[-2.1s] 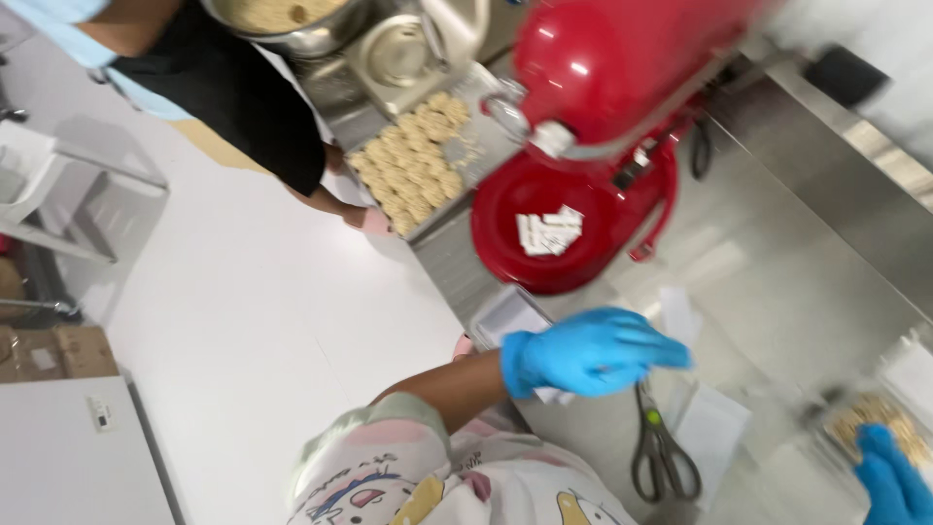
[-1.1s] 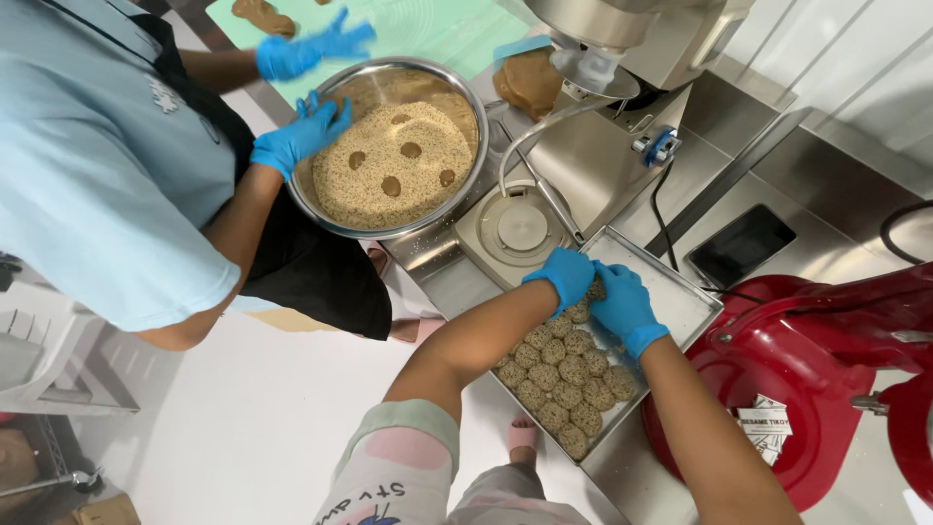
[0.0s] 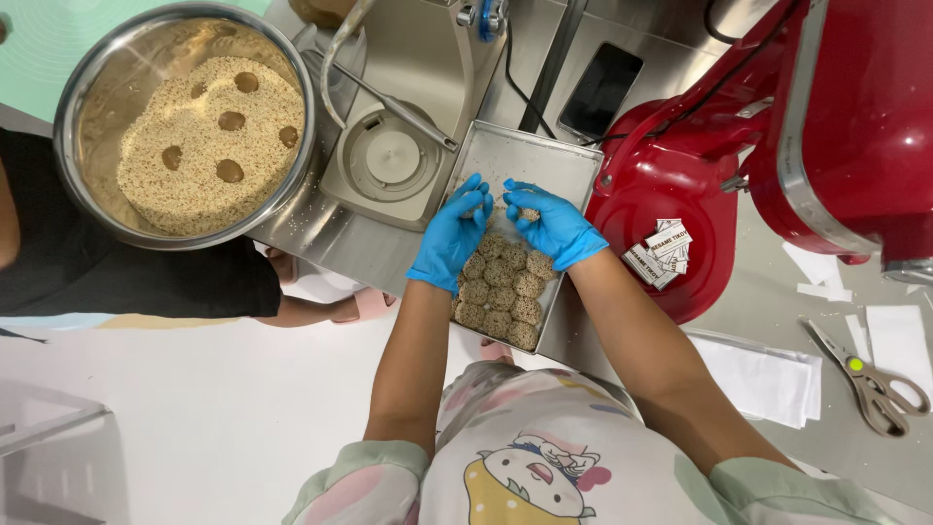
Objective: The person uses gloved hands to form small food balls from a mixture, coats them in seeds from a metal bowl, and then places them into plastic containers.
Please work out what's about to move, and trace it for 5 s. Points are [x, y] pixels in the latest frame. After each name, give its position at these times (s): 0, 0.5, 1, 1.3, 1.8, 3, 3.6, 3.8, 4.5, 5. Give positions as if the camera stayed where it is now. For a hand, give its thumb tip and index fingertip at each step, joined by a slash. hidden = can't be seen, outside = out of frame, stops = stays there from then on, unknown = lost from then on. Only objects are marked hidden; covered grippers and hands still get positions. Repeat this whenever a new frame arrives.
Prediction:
sesame-coated ball: [528, 213] [524, 214] [521, 211] [523, 211] [678, 323] outside outside outside outside outside
sesame-coated ball: [471, 213] [476, 209] [467, 215] [473, 214] [595, 307] outside outside outside outside outside
left hand: [470, 193]/[478, 180] [466, 192]/[476, 178] [465, 192]/[480, 186] [468, 198]/[478, 183] [590, 286]/[601, 271] outside outside outside outside outside
right hand: [518, 188]/[508, 184] [533, 193]/[516, 190] [519, 193]/[501, 191] [524, 221]/[510, 194] [714, 324]/[682, 297] outside outside outside outside outside

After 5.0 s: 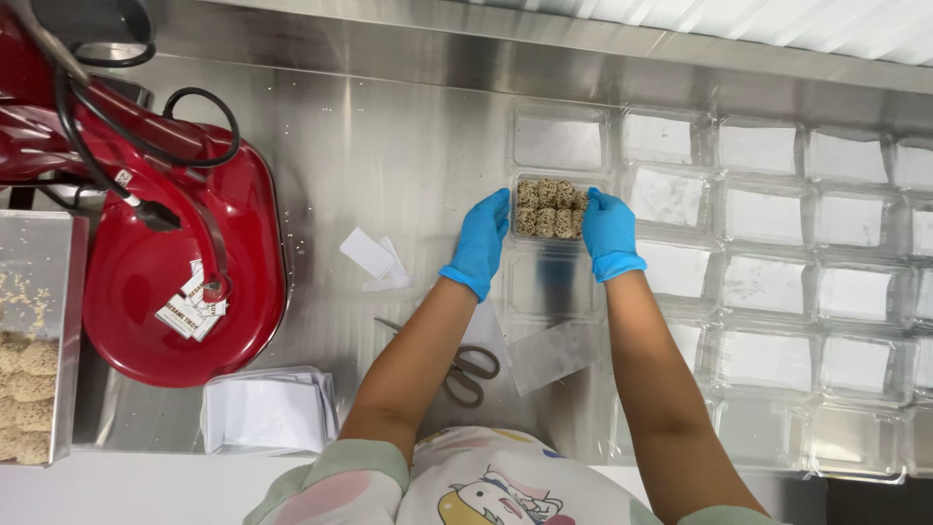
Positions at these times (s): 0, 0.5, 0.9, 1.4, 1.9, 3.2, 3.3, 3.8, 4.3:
sesame-coated ball: hidden hidden hidden [37, 351] [56, 329] [96, 319] [99, 321] [101, 323] [79, 332]
sesame-coated ball: hidden hidden hidden hidden hidden [38, 339] [40, 341] [19, 335] [31, 347]
left hand: [497, 199]/[505, 191] [481, 216]/[503, 203] [33, 401]/[40, 376] [57, 320]/[58, 315] [88, 333]/[82, 330] [10, 324]/[41, 309] [16, 321]/[44, 315] [21, 333]/[22, 304] outside/[9, 328]
right hand: [592, 196]/[593, 193] [579, 219]/[574, 206] [316, 431]/[291, 415] [62, 353]/[3, 333] [43, 325]/[36, 301] [71, 293]/[66, 309] [72, 296]/[68, 314] [80, 310]/[76, 296] [51, 305]/[48, 319]

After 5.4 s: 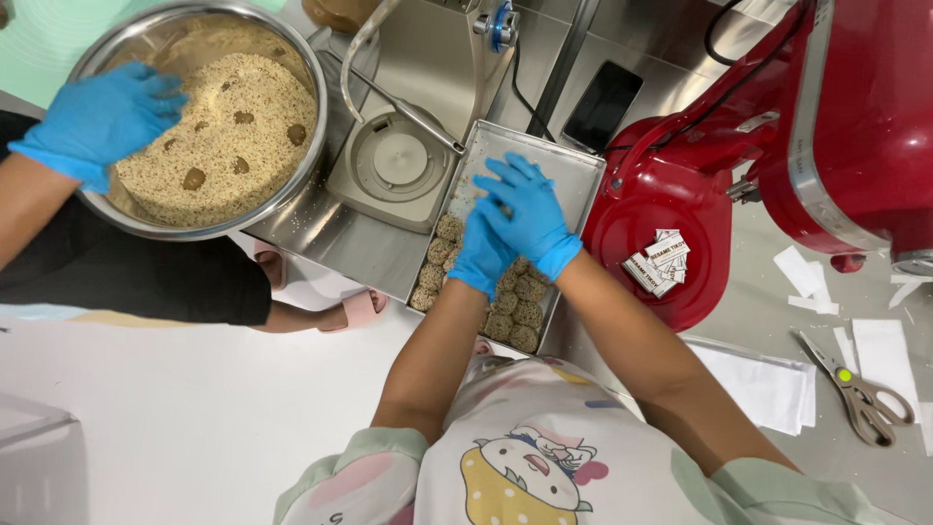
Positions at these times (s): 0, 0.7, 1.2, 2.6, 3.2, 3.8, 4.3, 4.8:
sesame-coated ball: hidden [538, 180] hidden [543, 294] outside outside outside outside
sesame-coated ball: hidden hidden hidden hidden [864, 380] hidden hidden outside
left hand: [488, 185]/[523, 163] [530, 187]/[530, 165] [476, 183]/[499, 163] [527, 268]/[546, 265] [903, 377]/[922, 379] outside outside outside
right hand: [482, 210]/[475, 183] [525, 168]/[521, 147] [481, 236]/[467, 206] [537, 315]/[537, 266] outside outside outside outside

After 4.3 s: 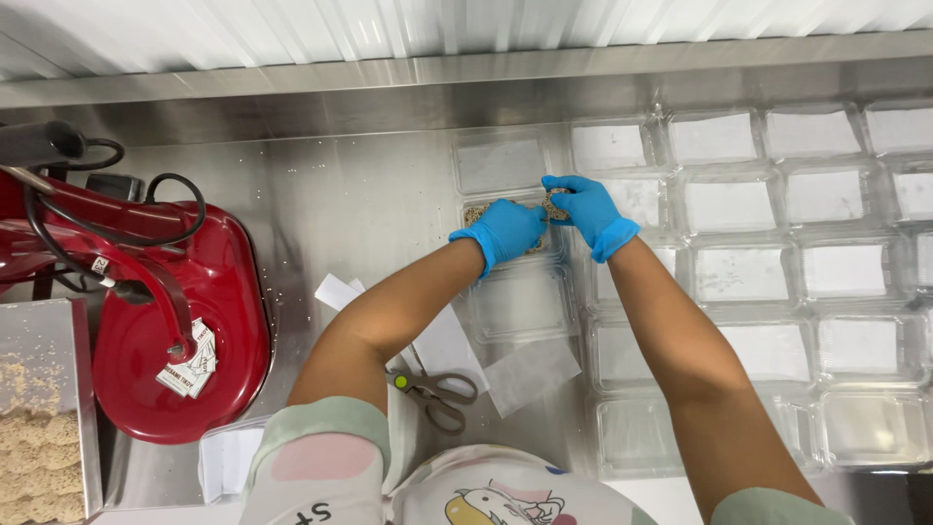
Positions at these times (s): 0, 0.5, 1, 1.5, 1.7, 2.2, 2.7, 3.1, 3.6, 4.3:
sesame-coated ball: [557, 206] [539, 208] [574, 230] [569, 226] [560, 215] [554, 216] [553, 239] [552, 233] [572, 224] hidden
left hand: [531, 234]/[537, 222] [521, 237]/[533, 224] [550, 212]/[549, 213] [537, 211]/[545, 211] [534, 215]/[537, 211] [532, 227]/[534, 228] [538, 239]/[539, 232] [551, 193]/[562, 195] [537, 239]/[551, 232] [530, 245]/[546, 240]
right hand: [553, 196]/[545, 180] [543, 218]/[533, 191] [577, 228]/[578, 204] [568, 238]/[571, 205] [559, 228]/[559, 194] [557, 220]/[555, 203] [551, 242]/[547, 228] [533, 247]/[548, 204] [575, 223]/[571, 202] [548, 242]/[544, 235]

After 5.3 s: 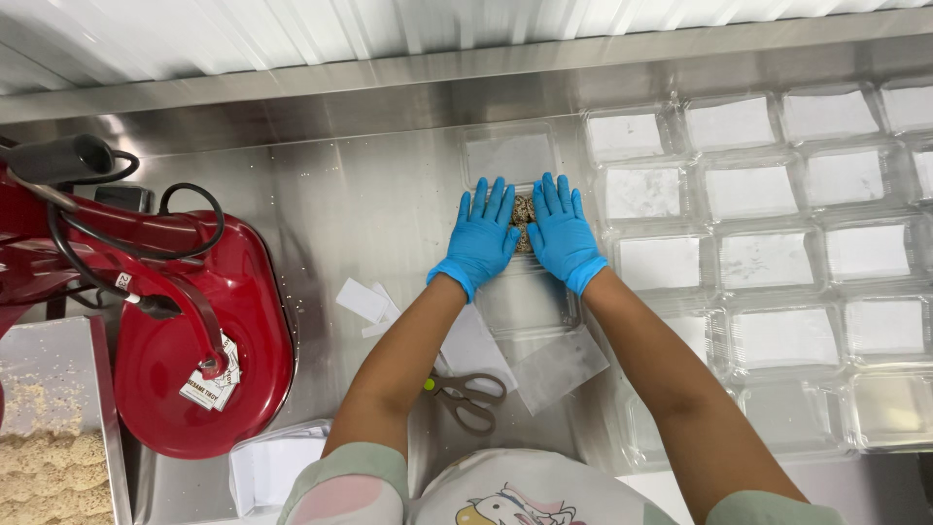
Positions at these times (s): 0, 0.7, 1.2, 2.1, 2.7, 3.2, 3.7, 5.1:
left hand: [516, 231]/[511, 188] [493, 220]/[476, 175] [501, 218]/[481, 179] [493, 293]/[482, 248] outside [88, 505]/[93, 483] [79, 514]/[78, 486] outside/[19, 519]
right hand: [531, 225]/[539, 183] [519, 220]/[541, 181] [508, 226]/[519, 183] [525, 238]/[529, 218] [290, 459]/[273, 449] [103, 513]/[77, 493] outside/[84, 522] outside

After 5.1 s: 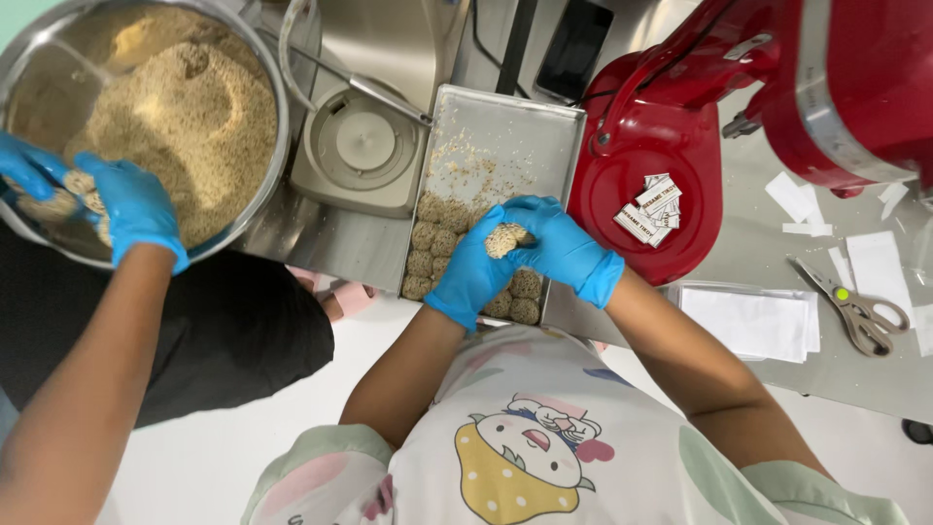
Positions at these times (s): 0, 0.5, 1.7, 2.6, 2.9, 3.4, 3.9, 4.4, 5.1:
sesame-coated ball: [516, 233] [526, 228] [540, 232] [556, 223] [532, 236] [684, 295] outside outside outside
sesame-coated ball: [500, 244] [473, 253] [500, 229] [475, 228] [508, 256] [569, 308] [808, 326] [848, 275] outside
left hand: [495, 212]/[519, 203] [469, 213]/[474, 228] [468, 185]/[468, 157] [542, 161]/[525, 140] [534, 175]/[530, 163] [560, 281]/[577, 277] [814, 294]/[834, 297] [855, 247]/[877, 247] outside
right hand: [517, 260]/[496, 219] [522, 195]/[519, 210] [545, 211]/[515, 211] [547, 203]/[519, 199] [537, 207]/[511, 206] [723, 294]/[685, 273] outside outside outside

